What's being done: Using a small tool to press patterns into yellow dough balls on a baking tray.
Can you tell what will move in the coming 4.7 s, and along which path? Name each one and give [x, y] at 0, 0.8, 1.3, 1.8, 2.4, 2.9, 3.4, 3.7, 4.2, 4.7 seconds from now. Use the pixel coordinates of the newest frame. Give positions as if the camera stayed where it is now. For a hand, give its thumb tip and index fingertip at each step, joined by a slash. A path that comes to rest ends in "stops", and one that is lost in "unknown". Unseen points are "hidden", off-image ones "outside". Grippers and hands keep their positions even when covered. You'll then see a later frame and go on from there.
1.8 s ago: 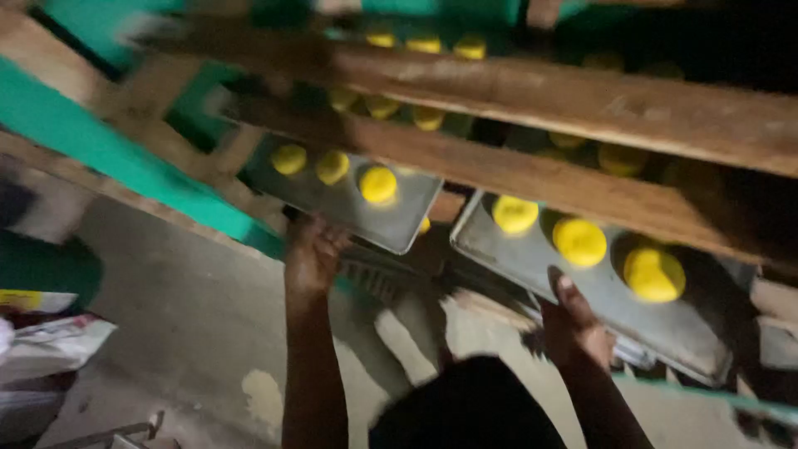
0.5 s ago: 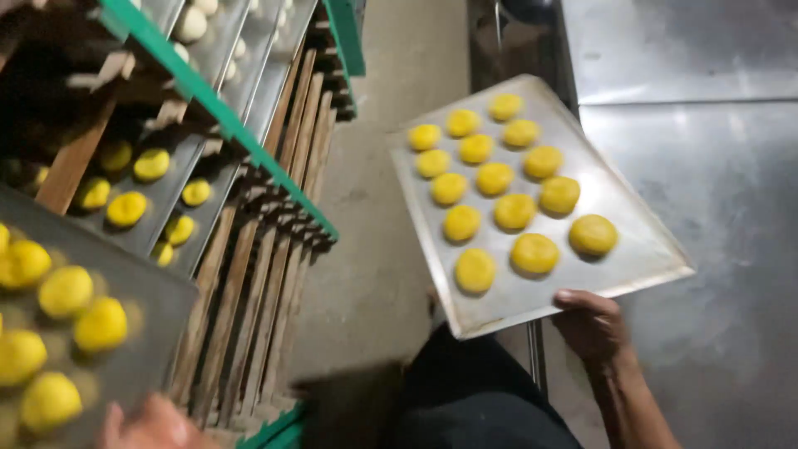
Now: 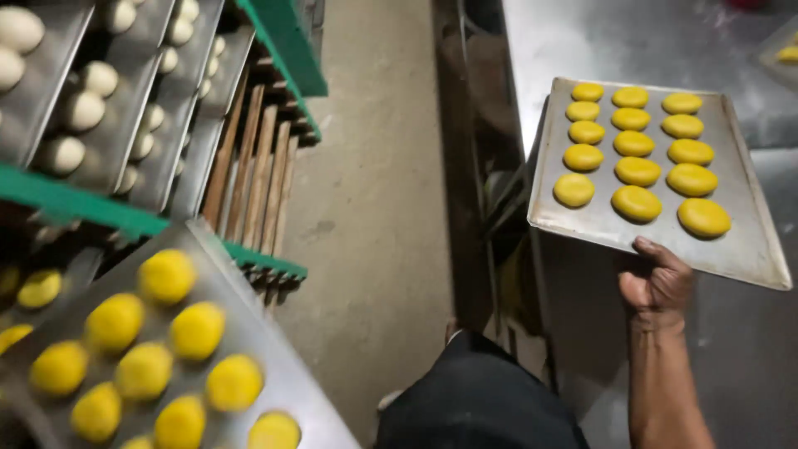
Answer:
shiny metal baking tray: [242, 272] [405, 78] outside outside outside outside stops
tarnished metal baking tray: [648, 168] [662, 161] [646, 155] [607, 162] [604, 151] [608, 130] [612, 141] [628, 121] stops
small metal blade: hidden hidden hidden [648, 101] [648, 101] [661, 128] [645, 96] outside outside outside
yellow dough ball: hidden [326, 106] outside outside outside outside stops
yellow dough ball: hidden [366, 111] [433, 8] outside outside outside stops
yellow dough ball: hidden [407, 135] [456, 37] [496, 13] [511, 26] [500, 15] stops
yellow dough ball: hidden [435, 106] [490, 24] [530, 9] [546, 21] [533, 14] stops
yellow dough ball: hidden [397, 83] outside outside outside outside stops
yellow dough ball: hidden [357, 67] outside outside outside outside stops
right hand: [645, 240]/[643, 228] [622, 201]/[651, 184] [589, 174]/[617, 179] [520, 164]/[536, 174] [500, 207]/[507, 216] [571, 257]/[607, 248] [581, 267]/[588, 268] [571, 129]/[580, 124] [510, 15]/[516, 10] outside

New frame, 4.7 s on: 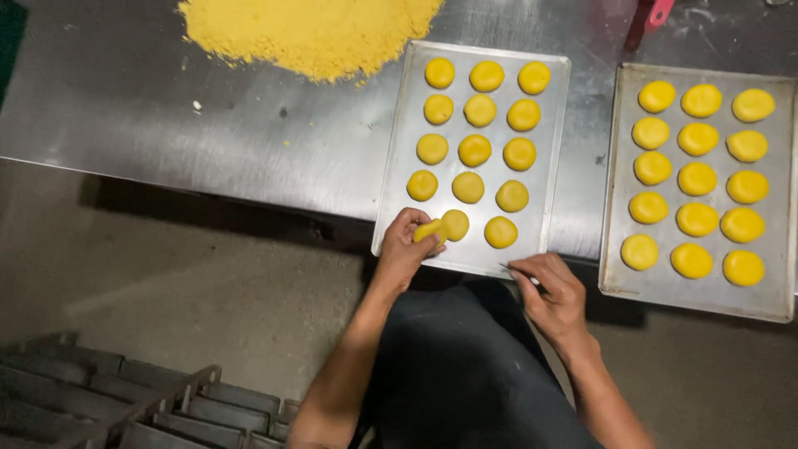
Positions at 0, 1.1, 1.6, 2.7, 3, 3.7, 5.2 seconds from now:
small metal blade: [509, 268] [492, 267] [472, 271] [477, 270] [483, 275] [485, 280] [590, 259]
yellow dough ball: [429, 232] [435, 263] [439, 264] [441, 261] [440, 268] [443, 276] [404, 226]
yellow dough ball: [455, 224] [455, 224] [455, 224] [455, 224] [455, 224] [455, 224] [461, 247]
left hand: [439, 234]/[430, 221] [443, 263]/[441, 245] [445, 274]/[448, 256] [445, 267]/[453, 257] [443, 268]/[450, 261] [448, 275]/[457, 267] [466, 252]/[458, 238]
right hand: [519, 271]/[512, 260] [488, 283]/[481, 271] [476, 287]/[471, 275] [479, 293]/[475, 282] [483, 300]/[479, 288] [474, 297]/[469, 283] [539, 281]/[539, 272]

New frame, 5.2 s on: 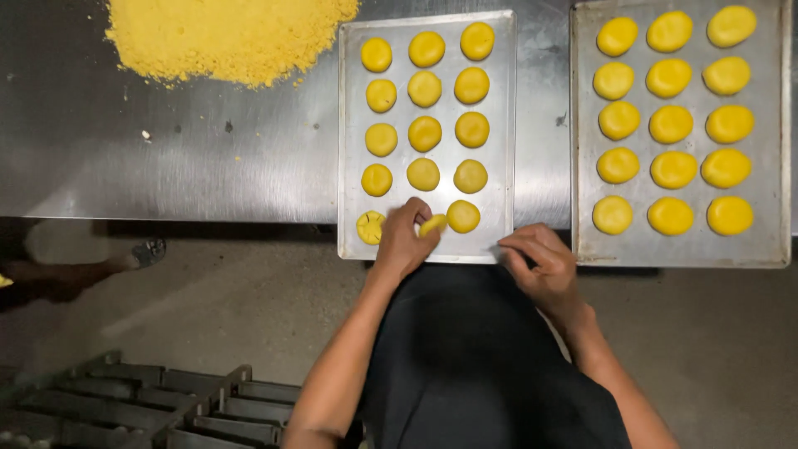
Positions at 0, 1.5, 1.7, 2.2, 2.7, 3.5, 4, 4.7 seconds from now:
small metal blade: [499, 246] [432, 266] [439, 268] [428, 267] [413, 272] [485, 286] [563, 248] [499, 256]
yellow dough ball: [431, 226] [412, 255] [412, 256] [409, 253] [395, 261] [418, 220] [409, 219] [409, 219]
yellow dough ball: [463, 216] [463, 216] [463, 216] [463, 216] [463, 216] [463, 216] [463, 216] [479, 246]
left hand: [435, 231]/[425, 219] [421, 260]/[426, 246] [420, 260]/[427, 247] [418, 255]/[422, 245] [406, 261]/[412, 247] [425, 216]/[420, 196] [420, 216]/[405, 192] [480, 253]/[468, 226]
right hand: [508, 251]/[505, 242] [448, 276]/[441, 265] [454, 277]/[448, 267] [440, 279]/[434, 267] [428, 281]/[421, 272] [495, 291]/[495, 284] [571, 253]/[570, 242] [518, 258]/[508, 249]

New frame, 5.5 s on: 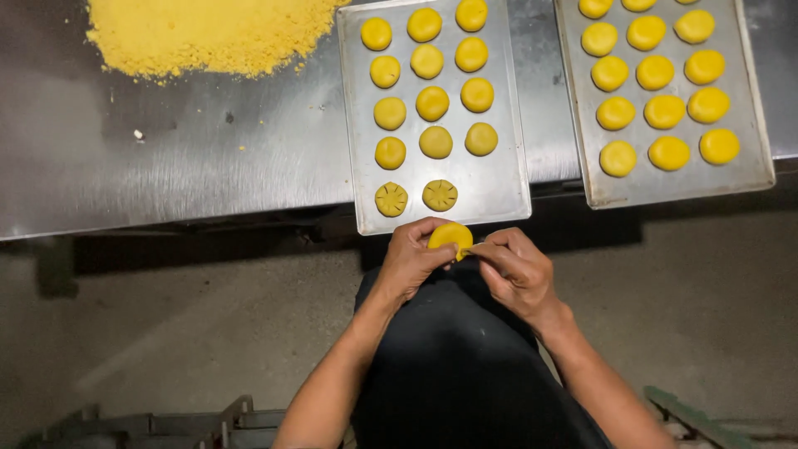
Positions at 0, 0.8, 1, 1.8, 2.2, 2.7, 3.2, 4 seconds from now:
small metal blade: [466, 251] [457, 262] [473, 266] [527, 238] [554, 212] [604, 166] [601, 179] [523, 220]
yellow dough ball: [450, 241] [444, 252] [443, 249] [485, 231] [491, 209] [484, 181] stops
yellow dough ball: [481, 138] [481, 138] [481, 138] [481, 138] [481, 138] [481, 138] [493, 123] [486, 212]
left hand: [456, 248]/[459, 230] [447, 259]/[452, 244] [446, 255]/[454, 239] [489, 240]/[492, 222] [493, 212]/[482, 197] [464, 190]/[442, 175] [487, 135]/[473, 132] [489, 214]/[486, 197]
right hand: [486, 256]/[477, 245] [475, 273]/[467, 260] [485, 275]/[480, 262] [541, 252]/[536, 240] [571, 216]/[567, 206] [613, 172]/[613, 161] [613, 184]/[612, 172] [537, 225]/[528, 214]

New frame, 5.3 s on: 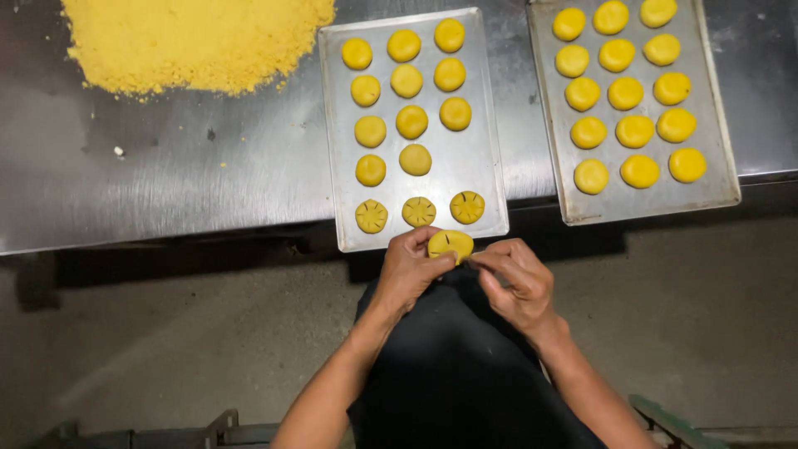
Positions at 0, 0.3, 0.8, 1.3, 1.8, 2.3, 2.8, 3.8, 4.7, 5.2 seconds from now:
small metal blade: [466, 258] [476, 259] [461, 258] [492, 240] [575, 176] [562, 159] [488, 171] [379, 271] [400, 277] [396, 275]
yellow dough ball: [450, 246] [445, 247] [446, 249] [453, 221] [467, 166] [457, 162] stops
yellow dough ball: [415, 160] [415, 160] [415, 160] [415, 160] [415, 160] [415, 141] [418, 166] [354, 266] [364, 273] [363, 270]
left hand: [454, 256]/[453, 240] [450, 252]/[453, 239] [453, 256]/[456, 232] [456, 231]/[455, 210] [460, 176]/[448, 161] [431, 154]/[406, 150] [425, 167]/[411, 157] [374, 264]/[377, 246] [378, 269]/[382, 255] [378, 267]/[382, 253]
right hand: [483, 266]/[477, 253] [492, 269]/[486, 256] [479, 266]/[472, 255] [508, 248]/[505, 238] [585, 181]/[587, 170] [569, 163]/[570, 152] [502, 171]/[497, 162] [401, 278]/[390, 269] [415, 286]/[404, 274] [414, 286]/[403, 278]

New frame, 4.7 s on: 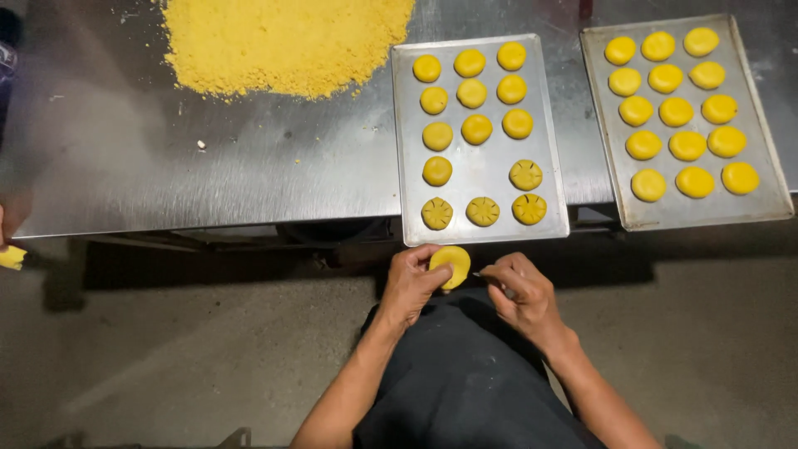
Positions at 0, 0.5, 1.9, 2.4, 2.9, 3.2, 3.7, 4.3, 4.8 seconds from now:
small metal blade: [478, 274] [476, 271] [571, 211] [578, 186] [536, 196] [509, 201] [479, 228] [468, 250] [459, 254]
yellow dough ball: [449, 266] [446, 263] [481, 182] stops
yellow dough ball: [436, 171] [436, 171] [436, 171] [431, 173] [472, 179] [484, 201] [461, 229] [443, 243] [445, 246]
left hand: [451, 268]/[454, 255] [451, 266]/[453, 254] [478, 186]/[466, 173] [456, 173]/[431, 169] [473, 183]/[463, 170] [486, 205]/[470, 188] [466, 234]/[460, 215] [447, 249]/[446, 237] [448, 254]/[448, 238]
right hand: [491, 283]/[484, 270] [493, 283]/[485, 273] [581, 216]/[577, 207] [589, 193]/[583, 185] [548, 204]/[542, 197] [525, 205]/[516, 193] [496, 238]/[487, 226] [483, 264]/[478, 251] [475, 268]/[469, 254]

